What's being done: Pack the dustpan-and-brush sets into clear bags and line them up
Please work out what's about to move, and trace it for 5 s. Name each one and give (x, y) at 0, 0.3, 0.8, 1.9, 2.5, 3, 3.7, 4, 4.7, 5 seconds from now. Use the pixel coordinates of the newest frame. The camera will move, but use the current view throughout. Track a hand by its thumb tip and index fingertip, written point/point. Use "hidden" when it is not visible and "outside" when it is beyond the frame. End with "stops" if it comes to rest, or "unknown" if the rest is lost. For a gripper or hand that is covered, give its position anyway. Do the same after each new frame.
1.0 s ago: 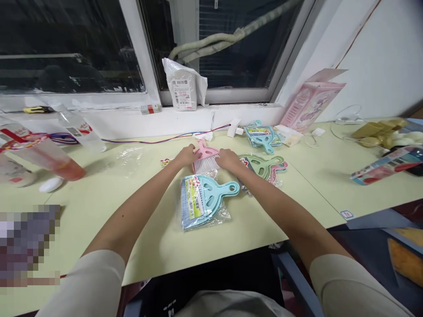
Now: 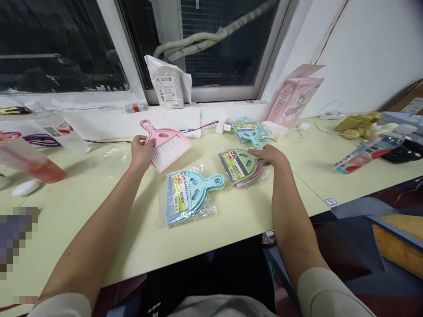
pink dustpan and brush set: (167, 146) (156, 159) (155, 161) (159, 163) (156, 162) (152, 159) (145, 157) (152, 161) (135, 189) (125, 205)
bagged blue dustpan and brush set: (189, 194) (189, 194) (189, 194) (189, 194) (188, 195) (185, 194) (193, 173) (181, 174) (187, 166) (187, 156)
bagged green dustpan and brush set: (236, 165) (235, 165) (227, 153) (225, 147) stops
left hand: (155, 141)/(150, 141) (143, 152)/(137, 152) (141, 154)/(136, 155) (147, 156)/(142, 157) (143, 156)/(139, 156) (138, 154)/(133, 154) (129, 152)/(123, 154) (141, 156)/(140, 157) unknown

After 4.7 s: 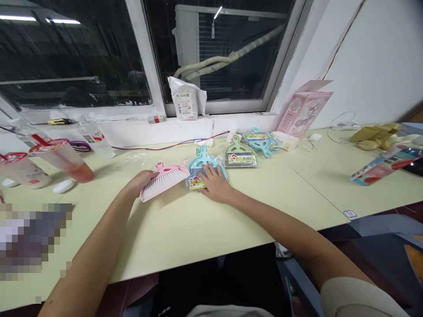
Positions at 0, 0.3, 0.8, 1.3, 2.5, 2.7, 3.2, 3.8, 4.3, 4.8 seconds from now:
pink dustpan and brush set: (156, 190) (149, 203) (200, 205) (191, 197) (207, 207) (208, 207) (209, 208) (210, 209) (207, 209) (204, 206)
bagged blue dustpan and brush set: (202, 171) (202, 162) (199, 155) (204, 156) stops
green and yellow paper label: hidden hidden (214, 186) (213, 181) (218, 181) (216, 179) (223, 180) (232, 182) (232, 182) (218, 179)
right hand: (199, 190)/(199, 173) (197, 178)/(197, 165) (206, 156)/(200, 150) (214, 179)/(214, 179) (228, 186)/(227, 180) (227, 178)/(224, 178) (205, 188)/(210, 187) (203, 188)/(207, 186) (221, 172)/(219, 175) (225, 185)/(225, 179)

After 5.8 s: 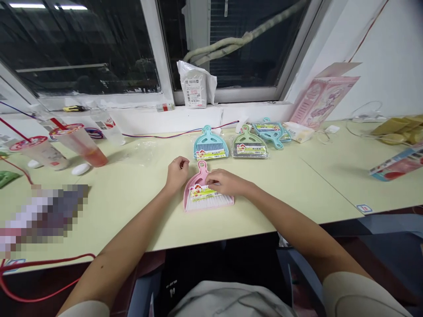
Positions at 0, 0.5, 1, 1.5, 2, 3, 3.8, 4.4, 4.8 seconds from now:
pink dustpan and brush set: (206, 192) (206, 192) (206, 192) (206, 192) (206, 192) (218, 196) (215, 199) stops
green and yellow paper label: (204, 191) (201, 193) (200, 196) (202, 196) (223, 204) stops
clear plastic bag: (144, 151) (144, 151) (144, 151) (144, 151) (144, 151) (158, 166) (159, 167) (178, 169) (185, 161)
left hand: (186, 163)/(190, 164) (187, 164)/(191, 164) (186, 164)/(190, 164) (176, 160)/(179, 157) (163, 162)/(163, 162) (176, 168)/(173, 160) (167, 171)/(169, 169) (185, 176)/(185, 176) (192, 178)/(192, 178)
right hand: (209, 186)/(206, 188) (208, 190)/(205, 188) (201, 203)/(195, 197) (205, 187)/(199, 187) (215, 166)/(216, 173) (218, 174)/(215, 180) (214, 176)/(212, 182) (217, 178)/(215, 185) (216, 176)/(216, 180)

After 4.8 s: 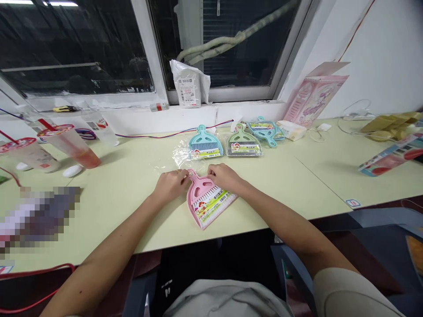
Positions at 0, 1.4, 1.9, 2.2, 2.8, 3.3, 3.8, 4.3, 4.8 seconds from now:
pink dustpan and brush set: (209, 199) (204, 191) (204, 191) (204, 191) (205, 189) (206, 183) (208, 184) (205, 183) (204, 180)
clear plastic bag: (177, 161) (190, 163) (190, 162) (192, 165) (184, 166) (185, 168) (186, 173) (187, 175) (189, 179)
left hand: (186, 177)/(187, 178) (190, 176)/(194, 177) (185, 173)/(187, 173) (183, 173)/(182, 166) (192, 178)/(198, 175) (188, 178)/(197, 171) (195, 185)/(203, 174) (195, 181)/(205, 174) (169, 164)/(165, 159)
right hand: (211, 175)/(211, 179) (209, 176)/(209, 177) (210, 167)/(214, 171) (215, 169)/(216, 166) (226, 181)/(230, 185) (227, 169)/(221, 168) (224, 167)/(219, 167) (218, 164)/(214, 168) (219, 159)/(218, 164)

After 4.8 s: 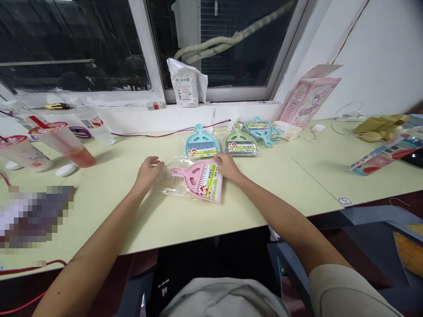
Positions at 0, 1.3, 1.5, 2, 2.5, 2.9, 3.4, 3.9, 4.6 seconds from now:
pink dustpan and brush set: (202, 180) (196, 167) (196, 167) (196, 167) (196, 168) (196, 170) stops
green and yellow paper label: (210, 181) (205, 167) (204, 167) (204, 167) (205, 169) (205, 171) (202, 175) stops
clear plastic bag: (186, 178) (186, 171) (185, 171) (186, 170) (188, 172) (188, 174) (190, 175) (196, 174) (197, 174)
left hand: (165, 163)/(162, 158) (173, 169)/(174, 166) (173, 169)/(174, 166) (174, 169)/(175, 166) (167, 171)/(173, 166) (172, 170)/(173, 170) (171, 169)/(169, 171) stops
right hand: (216, 158)/(215, 163) (210, 164)/(214, 165) (210, 164)/(213, 164) (211, 162)/(213, 160) (212, 165)/(210, 158) (211, 163)/(209, 160) (209, 164)/(208, 161) (214, 163)/(215, 159) (210, 165)/(207, 167)

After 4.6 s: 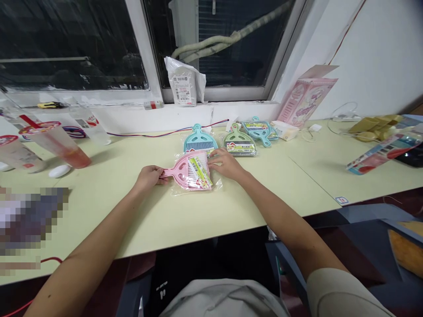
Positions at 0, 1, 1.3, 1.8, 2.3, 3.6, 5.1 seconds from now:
pink dustpan and brush set: (192, 172) (191, 173) (191, 174) (194, 175) (201, 184) (203, 199) (201, 203)
green and yellow paper label: (200, 173) (200, 173) (202, 176) (203, 175) (209, 181) (201, 187) (199, 190)
clear plastic bag: (195, 174) (193, 175) (193, 176) (195, 177) (205, 185) (201, 193) (200, 198)
left hand: (166, 171)/(165, 171) (165, 170)/(166, 171) (165, 171)/(166, 171) (169, 174)/(167, 173) (176, 195)/(169, 196) (186, 178)/(189, 171) (189, 186)/(191, 179)
right hand: (209, 165)/(206, 167) (204, 177)/(198, 169) (201, 183)/(194, 172) (210, 169)/(201, 169) (221, 161)/(222, 165) (206, 173)/(204, 172) (216, 182)/(212, 173)

